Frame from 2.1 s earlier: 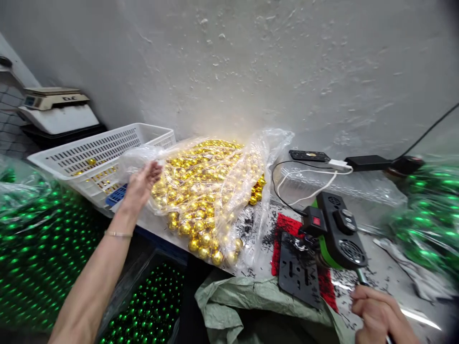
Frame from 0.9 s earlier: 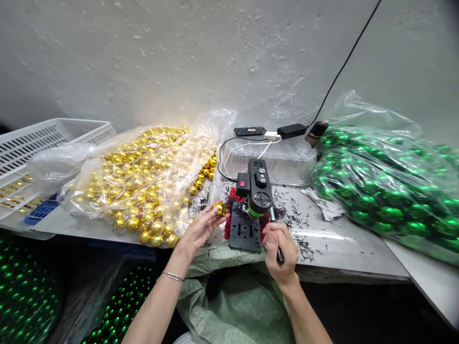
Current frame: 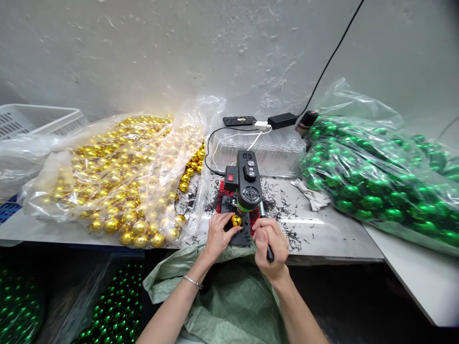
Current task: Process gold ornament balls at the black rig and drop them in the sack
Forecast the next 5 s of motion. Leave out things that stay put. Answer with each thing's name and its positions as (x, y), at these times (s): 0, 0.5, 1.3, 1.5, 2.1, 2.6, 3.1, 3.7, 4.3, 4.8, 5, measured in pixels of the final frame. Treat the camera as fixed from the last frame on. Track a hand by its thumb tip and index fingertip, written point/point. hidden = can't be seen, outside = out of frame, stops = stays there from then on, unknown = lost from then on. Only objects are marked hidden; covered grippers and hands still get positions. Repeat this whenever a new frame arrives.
drill press lever with black grip: (268, 247) (261, 249) (276, 240) (272, 242) (275, 243) (276, 243) (268, 249) (256, 247) (274, 242) (270, 244) (271, 245)
gold ornament ball: (236, 221) (237, 218) (233, 248) (225, 291) hidden hidden hidden hidden hidden hidden hidden
gold ornament ball: hidden hidden hidden hidden (202, 197) (234, 217) (238, 218) (238, 221) (236, 310) hidden hidden
left hand: (241, 225)/(237, 215) (241, 225)/(238, 215) (240, 256)/(234, 231) (212, 221)/(211, 206) (208, 195)/(207, 193) (235, 222)/(233, 212) (240, 225)/(237, 215) (239, 224)/(236, 215) (214, 218)/(212, 204) (196, 181)/(193, 181) (202, 189)/(199, 184)
right hand: (261, 232)/(254, 243) (256, 238)/(248, 244) (268, 223)/(259, 237) (265, 227)/(256, 240) (266, 225)/(259, 239) (266, 225)/(260, 240) (260, 234)/(254, 244) (254, 239)/(248, 245) (265, 225)/(258, 239) stops

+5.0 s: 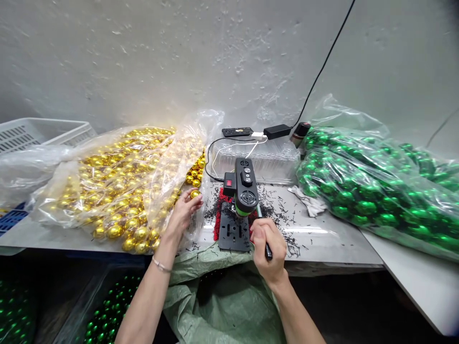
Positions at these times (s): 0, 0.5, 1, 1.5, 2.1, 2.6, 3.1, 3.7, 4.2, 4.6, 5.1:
drill press lever with black grip: (266, 246) (266, 247) (265, 250) (258, 252) (273, 238) (267, 244) (268, 244) (266, 249) (253, 249) (273, 240) (267, 244)
gold ornament ball: (194, 195) (231, 224) (236, 222) (236, 220) (232, 235) (217, 275) hidden hidden hidden hidden hidden
gold ornament ball: hidden hidden hidden hidden hidden hidden (221, 215) (235, 221) (234, 220) (230, 231) (221, 290)
left hand: (202, 195)/(199, 191) (234, 228)/(231, 219) (237, 230)/(235, 220) (238, 231)/(236, 220) (238, 245)/(232, 225) (195, 195)/(195, 190) (224, 220)/(223, 213) (239, 232)/(237, 221) (240, 232)/(237, 221) (239, 243)/(235, 227) (191, 199)/(190, 199)
right hand: (258, 230)/(252, 243) (258, 231)/(251, 242) (257, 235)/(251, 245) (254, 243)/(247, 247) (262, 221)/(257, 236) (259, 228)/(254, 240) (260, 229)/(255, 242) (257, 235)/(251, 244) (251, 243)/(244, 248) (263, 225)/(258, 239) (259, 230)/(254, 244)

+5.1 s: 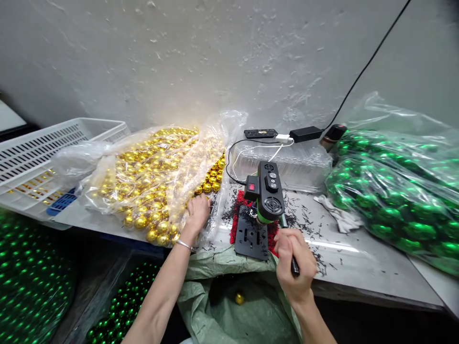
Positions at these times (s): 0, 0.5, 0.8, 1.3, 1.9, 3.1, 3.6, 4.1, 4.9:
drill press lever with black grip: (292, 258) (292, 259) (292, 260) (291, 262) (279, 264) (290, 260) (290, 260) (289, 262) (288, 263)
gold ornament ball: hidden (231, 219) (247, 226) (254, 230) (254, 230) (250, 236) (250, 236) (250, 236) hidden
gold ornament ball: hidden (203, 210) (203, 210) (203, 210) (203, 210) (215, 206) (238, 219) (234, 226) (255, 230)
left hand: (209, 199)/(208, 199) (231, 217)/(230, 209) (249, 231)/(246, 221) (254, 236)/(253, 226) (256, 237)/(253, 226) (216, 207)/(216, 200) (239, 221)/(239, 216) (232, 224)/(235, 219) (256, 236)/(254, 224)
right hand: (283, 241)/(277, 255) (283, 241)/(276, 253) (282, 242)/(276, 252) (280, 244)/(274, 253) (274, 253)/(265, 257) (281, 243)/(274, 256) (281, 243)/(274, 255) stops

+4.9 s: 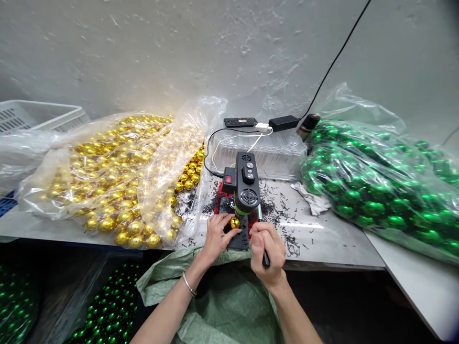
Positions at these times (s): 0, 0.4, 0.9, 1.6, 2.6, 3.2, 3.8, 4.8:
drill press lever with black grip: (264, 252) (258, 254) (253, 250) (267, 246) (268, 250) (266, 253) (253, 250) (267, 249)
gold ornament ball: (235, 222) (234, 221) (233, 222) (206, 309) hidden hidden hidden hidden
gold ornament ball: hidden hidden hidden hidden (223, 220) (234, 222) (234, 221) hidden
left hand: (237, 226)/(235, 215) (238, 228)/(236, 216) (237, 227)/(236, 216) (200, 196)/(198, 187) (228, 222)/(222, 214) (238, 227)/(235, 216) (238, 228)/(236, 217) unknown

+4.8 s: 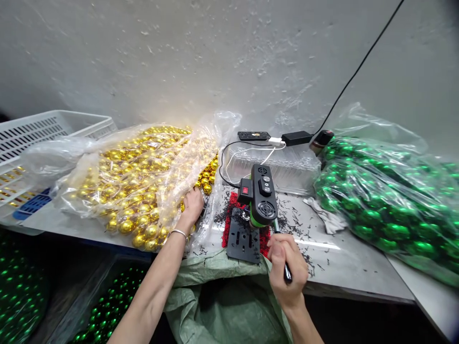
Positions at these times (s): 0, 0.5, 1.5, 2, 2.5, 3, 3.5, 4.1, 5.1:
drill press lever with black grip: (285, 265) (285, 265) (272, 267) (276, 267) (286, 264) (284, 264) (298, 257) (280, 269) (291, 258)
gold ornament ball: hidden (230, 225) (248, 231) (248, 234) (238, 300) hidden hidden hidden hidden
gold ornament ball: hidden hidden hidden hidden hidden (205, 188) (240, 230) (246, 235) (244, 232)
right hand: (277, 246)/(270, 259) (276, 246)/(270, 260) (267, 256)/(259, 262) (272, 251)/(264, 261) (276, 244)/(270, 255) (274, 245)/(269, 258) (283, 234)/(279, 251) (272, 252)/(265, 261) (280, 239)/(274, 255)

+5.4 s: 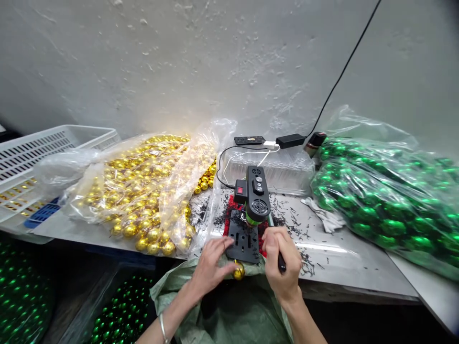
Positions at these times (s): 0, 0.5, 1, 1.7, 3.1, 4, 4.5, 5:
drill press lever with black grip: (279, 256) (278, 258) (279, 258) (279, 259) (269, 263) (280, 256) stops
gold ornament ball: hidden hidden (219, 225) (242, 235) (245, 234) hidden hidden hidden
gold ornament ball: hidden hidden hidden hidden hidden hidden (226, 223) (243, 233)
left hand: (236, 254)/(234, 234) (208, 189)/(205, 190) (221, 223)/(219, 219) (245, 241)/(244, 230) (248, 239)/(245, 229) (203, 204)/(210, 205) (227, 222)/(228, 216) (245, 240)/(243, 228)
right hand: (270, 237)/(265, 249) (270, 240)/(264, 253) (270, 241)/(264, 253) (270, 242)/(264, 253) (265, 250)/(258, 259) (271, 238)/(266, 252) stops

